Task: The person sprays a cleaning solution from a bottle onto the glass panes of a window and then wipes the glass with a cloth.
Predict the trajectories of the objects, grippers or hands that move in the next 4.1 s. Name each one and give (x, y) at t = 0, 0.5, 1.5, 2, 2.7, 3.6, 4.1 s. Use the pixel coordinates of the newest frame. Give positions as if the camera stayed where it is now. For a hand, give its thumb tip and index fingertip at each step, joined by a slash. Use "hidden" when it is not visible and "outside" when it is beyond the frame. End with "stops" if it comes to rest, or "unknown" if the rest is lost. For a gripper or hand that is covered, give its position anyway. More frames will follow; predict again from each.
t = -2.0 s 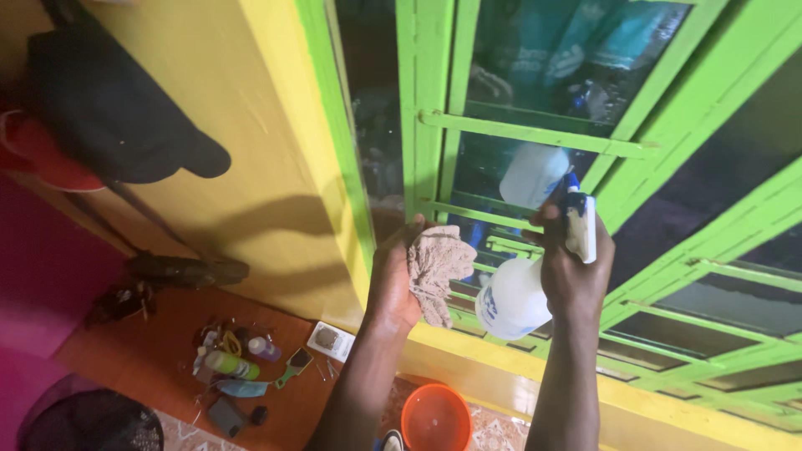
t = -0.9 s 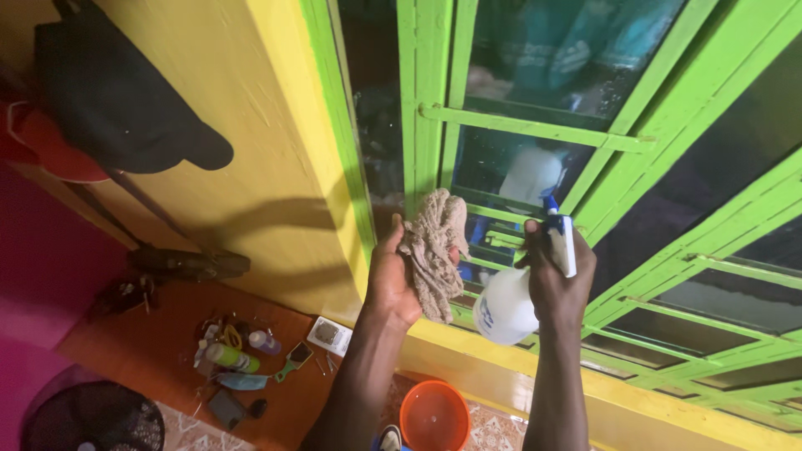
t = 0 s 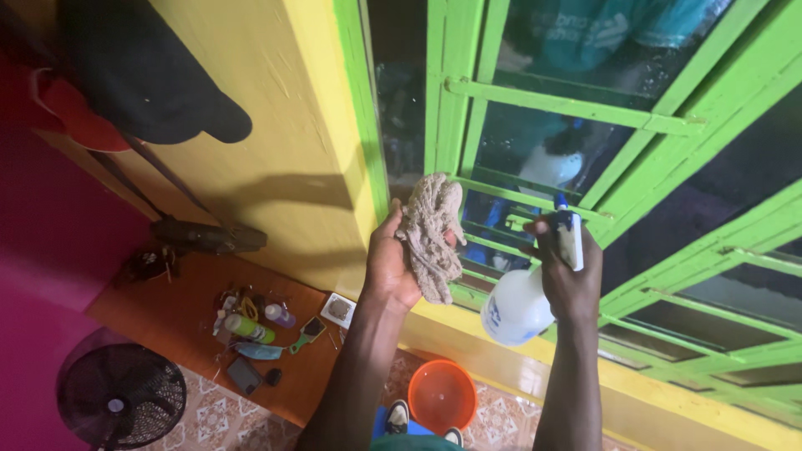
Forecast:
white spray bottle with blue nozzle: (526, 292) (535, 303) (455, 264) (462, 290) (463, 296) (487, 304) (555, 325)
beige cleaning cloth: (432, 236) (442, 236) (385, 238) (381, 252) (396, 253) (421, 250) (480, 256)
left hand: (396, 200)/(435, 196) (408, 202)/(448, 200) (355, 211)/(385, 204) (359, 226)/(381, 219) (377, 225)/(398, 220) (401, 221)/(421, 218) (465, 225)/(489, 222)
right hand: (542, 223)/(541, 230) (538, 242)/(542, 244) (461, 197)/(463, 220) (461, 231)/(464, 239) (453, 240)/(457, 242) (490, 247)/(490, 262) (585, 261)/(579, 284)

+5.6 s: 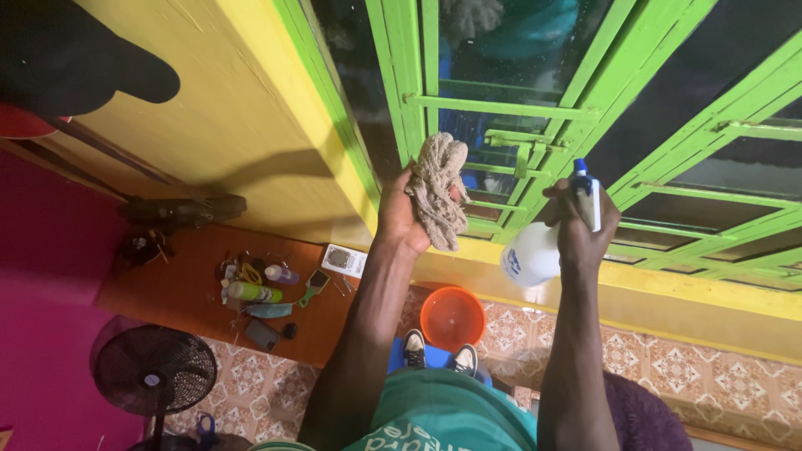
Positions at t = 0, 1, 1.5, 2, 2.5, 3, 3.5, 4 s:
white spray bottle with blue nozzle: (541, 244) (530, 249) (502, 252) (489, 262) (529, 268) (548, 238) (571, 184) (640, 70)
beige cleaning cloth: (439, 190) (425, 198) (415, 202) (407, 201) (441, 208) (447, 206) (440, 199) (433, 120)
left hand: (413, 162)/(435, 157) (401, 171)/(421, 165) (392, 174)/(411, 167) (385, 175)/(404, 167) (423, 182)/(443, 179) (430, 180)/(451, 175) (418, 170)/(442, 166) (373, 61)/(443, 52)
right hand: (562, 182)/(557, 192) (549, 193)/(547, 200) (513, 190)/(510, 207) (498, 202)/(493, 208) (542, 207)/(543, 212) (570, 180)/(567, 193) (611, 72)/(603, 116) outside

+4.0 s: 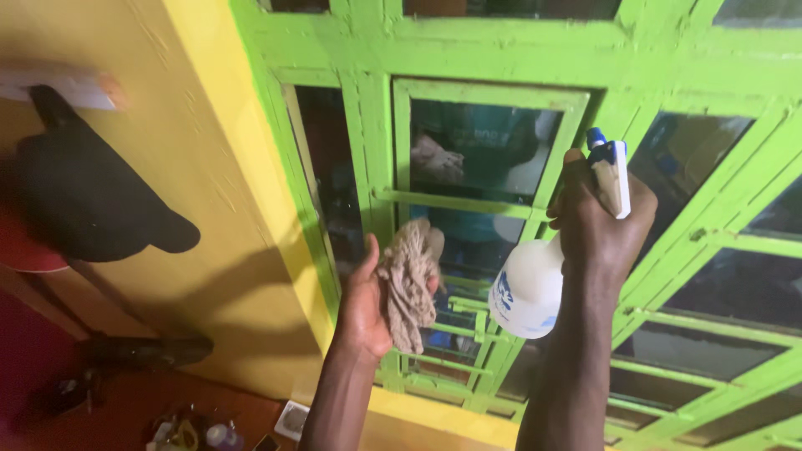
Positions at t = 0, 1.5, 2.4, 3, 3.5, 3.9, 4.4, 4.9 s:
white spray bottle with blue nozzle: (541, 267) (431, 221) (397, 222) (412, 233) (458, 242) (503, 252) (523, 264) (509, 314)
beige cleaning cloth: (410, 283) (321, 288) (316, 300) (325, 304) (357, 312) (385, 313) (396, 316) (399, 329)
left hand: (370, 241)/(418, 239) (284, 244)/(328, 237) (274, 259)/(317, 250) (285, 261)/(328, 252) (324, 266)/(366, 261) (354, 269)/(394, 262) (370, 271)/(407, 269) (378, 286)/(412, 287)
right hand: (573, 156)/(567, 178) (415, 101)/(421, 113) (382, 102)/(383, 117) (397, 114)/(405, 131) (477, 120)/(480, 129) (535, 131)/(536, 146) (571, 152)/(572, 164) (550, 232)/(546, 243)

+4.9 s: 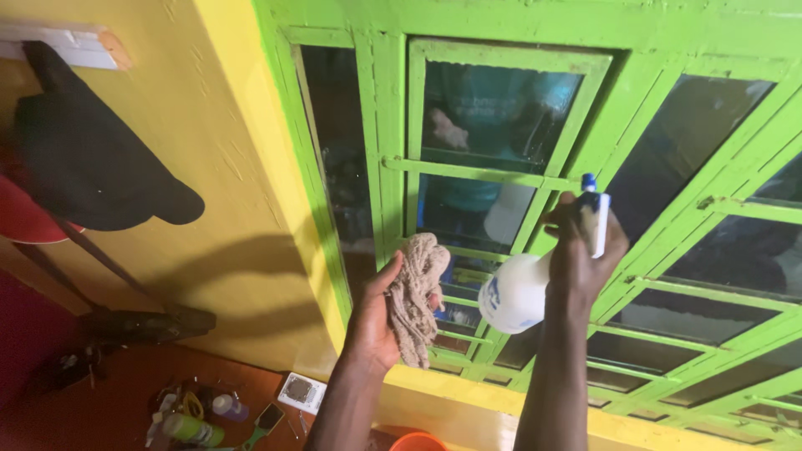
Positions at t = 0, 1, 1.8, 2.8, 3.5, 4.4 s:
white spray bottle with blue nozzle: (529, 279) (393, 379) (372, 388) (367, 366) (357, 358) (357, 358)
beige cleaning cloth: (416, 297) hidden (411, 399) (416, 395) (420, 368) (426, 354)
left hand: (395, 254)/(428, 256) (419, 401)/(415, 386) (384, 387)/(380, 390) (380, 367)/(368, 358) (394, 355)/(420, 361) (428, 335)/(431, 328)
right hand: (571, 199)/(565, 210) (379, 389)/(379, 368) (421, 402)/(423, 392) (416, 410)/(417, 403) (445, 386)/(452, 379) (442, 366)/(446, 344)

